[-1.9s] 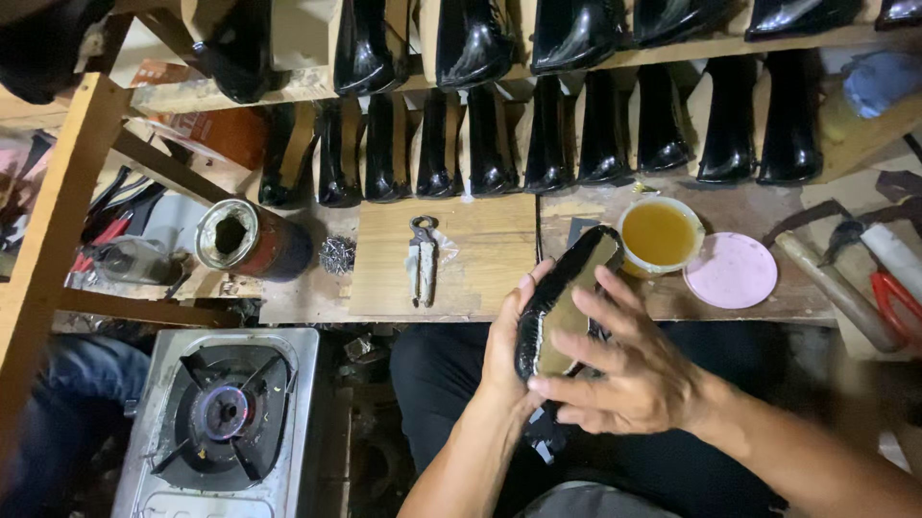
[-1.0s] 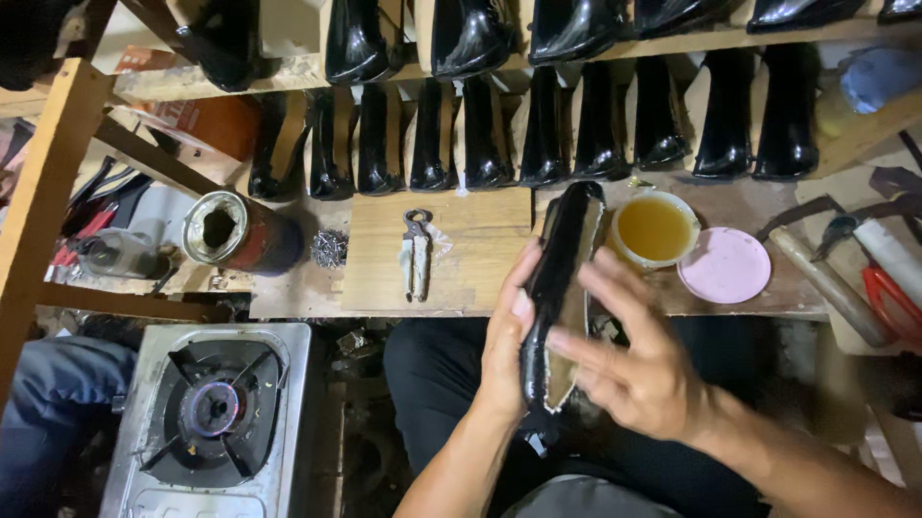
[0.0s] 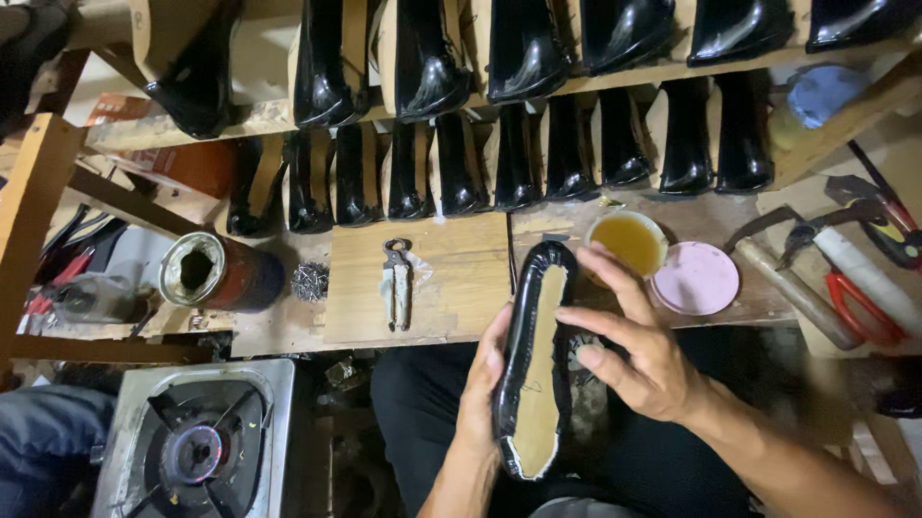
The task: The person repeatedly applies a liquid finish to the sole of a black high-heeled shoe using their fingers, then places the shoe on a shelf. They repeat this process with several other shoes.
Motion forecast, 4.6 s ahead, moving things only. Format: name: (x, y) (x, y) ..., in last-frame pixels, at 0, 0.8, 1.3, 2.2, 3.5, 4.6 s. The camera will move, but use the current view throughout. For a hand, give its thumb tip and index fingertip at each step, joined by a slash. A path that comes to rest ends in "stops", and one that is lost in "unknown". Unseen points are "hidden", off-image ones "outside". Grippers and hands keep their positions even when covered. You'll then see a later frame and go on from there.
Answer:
glossy black shoe on a last: (536, 360) (556, 346) (564, 381) (541, 379) (543, 374) (548, 368)
left hand: (492, 350)/(515, 307) (514, 337)/(529, 296) (516, 376)/(546, 327) (498, 379)/(523, 328) (513, 392)/(523, 340) (507, 356)/(528, 319)
right hand: (589, 353)/(568, 319) (551, 436)/(529, 417) (595, 329)/(582, 306) (622, 328)/(607, 294) (582, 336)/(572, 304) (554, 375)/(539, 327)

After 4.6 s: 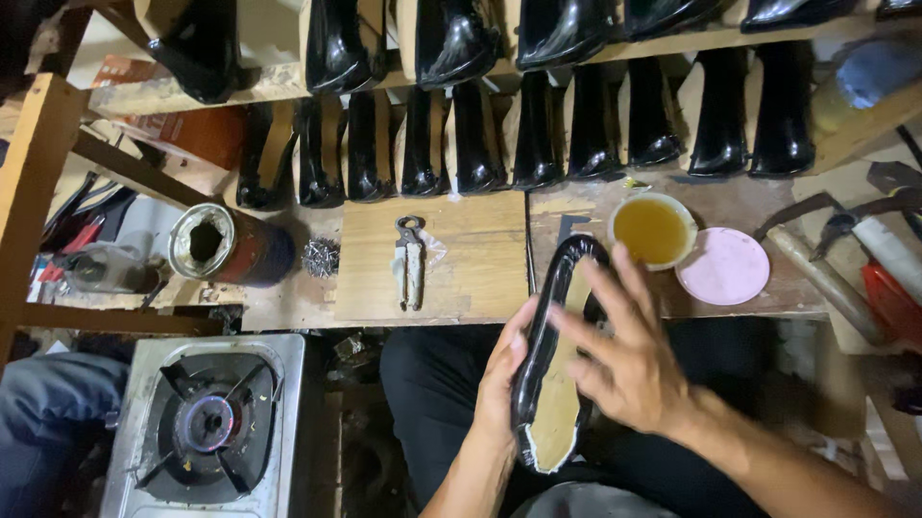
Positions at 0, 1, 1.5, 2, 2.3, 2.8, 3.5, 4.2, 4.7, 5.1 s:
glossy black shoe on a last: (559, 353) (528, 315) (562, 395) (549, 318) (559, 304) (567, 311) (564, 338) (524, 320) (541, 332) (501, 287)
left hand: (518, 339)/(540, 302) (487, 319)/(477, 272) (458, 365)/(553, 348) (508, 343)/(528, 289) (521, 326)/(535, 271) (537, 319)/(550, 278) (517, 355)/(542, 297) (496, 345)/(495, 292) (520, 349)/(519, 299) (504, 301)/(479, 257)
right hand: (565, 360)/(552, 311) (596, 382)/(581, 327) (636, 323)/(620, 252) (651, 268)/(658, 263) (580, 436)/(558, 391) (568, 422)/(541, 388) (609, 332)/(591, 284) (621, 358)/(599, 333) (579, 386)/(566, 340) (587, 383)/(574, 353)

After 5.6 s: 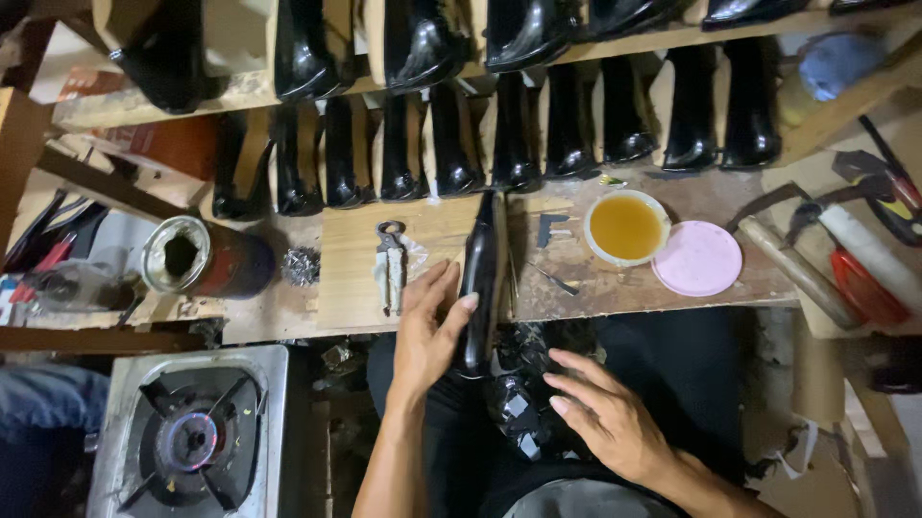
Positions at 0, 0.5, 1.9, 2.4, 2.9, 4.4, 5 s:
glossy black shoe on a last: (480, 285) (467, 257) stops
tan sole strip: hidden hidden hidden hidden hidden (559, 336) (592, 353)
left hand: (470, 301)/(454, 267) (434, 291)/(418, 257) (794, 355)/(852, 331) (837, 379)/(872, 347) (870, 386)/(895, 353) (543, 334)/(553, 329) (574, 347)/(585, 320)
right hand: (559, 405)/(550, 379) (529, 411)/(525, 383) (767, 374)/(794, 370) (729, 368)/(751, 360) (711, 362)/(732, 352) (604, 273)/(620, 226) (632, 319)/(609, 292)

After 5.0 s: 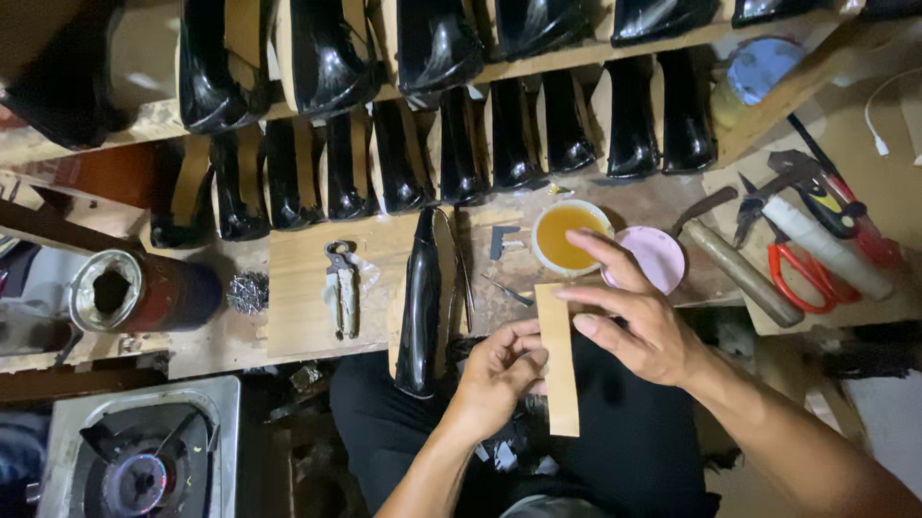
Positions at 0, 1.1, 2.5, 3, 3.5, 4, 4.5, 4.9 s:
glossy black shoe on a last: (422, 302) (422, 302) (429, 299) (438, 301) (483, 331) (504, 358) stops
tan sole strip: (558, 360) (564, 370) (554, 331) (543, 333) (518, 364) (517, 372) stops
left hand: (539, 355)/(549, 327) (540, 365)/(555, 325) (419, 339)/(397, 307) (446, 293)/(422, 254) (449, 326)/(463, 287) (472, 345)/(500, 302) stops
right hand: (590, 325)/(567, 299) (592, 337)/(568, 329) (599, 365)/(599, 347) (589, 332)/(584, 322) (578, 332)/(566, 329) (549, 317)/(550, 314) (545, 318)/(555, 314) (540, 316)/(561, 282)

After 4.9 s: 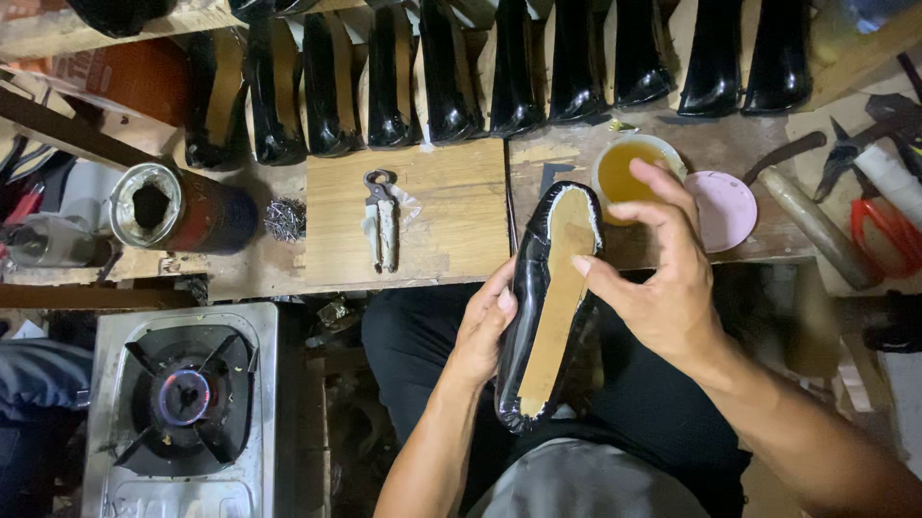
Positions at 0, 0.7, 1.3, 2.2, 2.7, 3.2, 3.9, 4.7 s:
glossy black shoe on a last: (547, 305) (540, 298) (531, 300) (531, 305) (545, 291) (544, 295) (507, 224) outside
tan sole strip: (556, 319) (545, 309) (535, 308) (532, 323) (550, 305) (553, 303) (541, 227) outside
left hand: (509, 295)/(535, 252) (509, 279)/(525, 247) (495, 279)/(526, 252) (492, 290)/(524, 251) (508, 272)/(533, 236) (515, 277)/(528, 239) (479, 251)/(439, 187) (142, 59)/(196, 39)
right hand: (583, 263)/(610, 228) (540, 338)/(564, 247) (553, 347)/(564, 242) (635, 225)/(653, 193) (566, 350)/(541, 314) (547, 356)/(536, 303) (556, 353)/(618, 242) (541, 351)/(574, 263)

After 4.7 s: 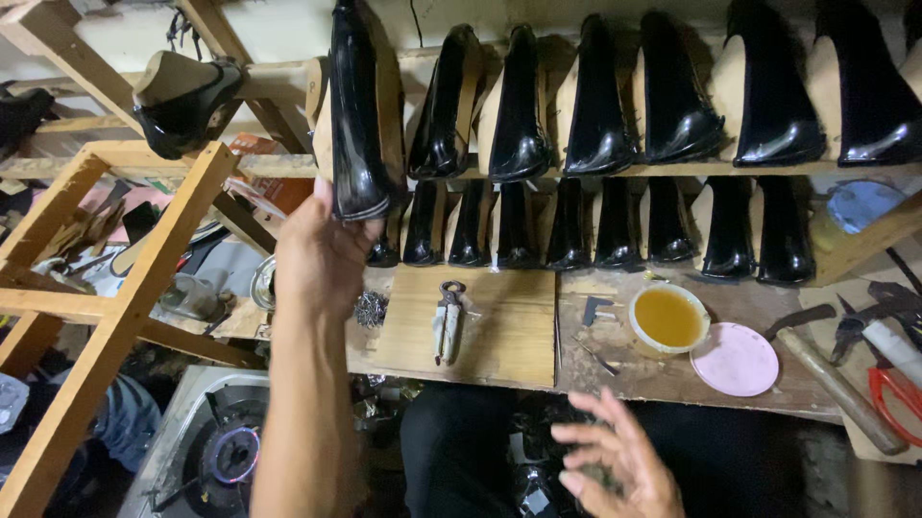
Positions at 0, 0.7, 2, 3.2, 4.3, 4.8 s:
glossy black shoe on a last: (357, 115) (395, 139) stops
glossy black shoe on a last: (317, 94) (314, 97) (463, 422) (596, 458) (591, 470) (563, 442)
left hand: (318, 181)/(354, 173) (326, 122)/(339, 129) (438, 422)/(466, 406) (572, 412)/(593, 380) (576, 426)/(593, 390) (532, 403)/(545, 363)
right hand: (570, 475)/(608, 388) (573, 490)/(558, 421) (643, 374)/(654, 342) (605, 499)/(586, 468) (611, 469)/(597, 441) (642, 356)/(662, 319)

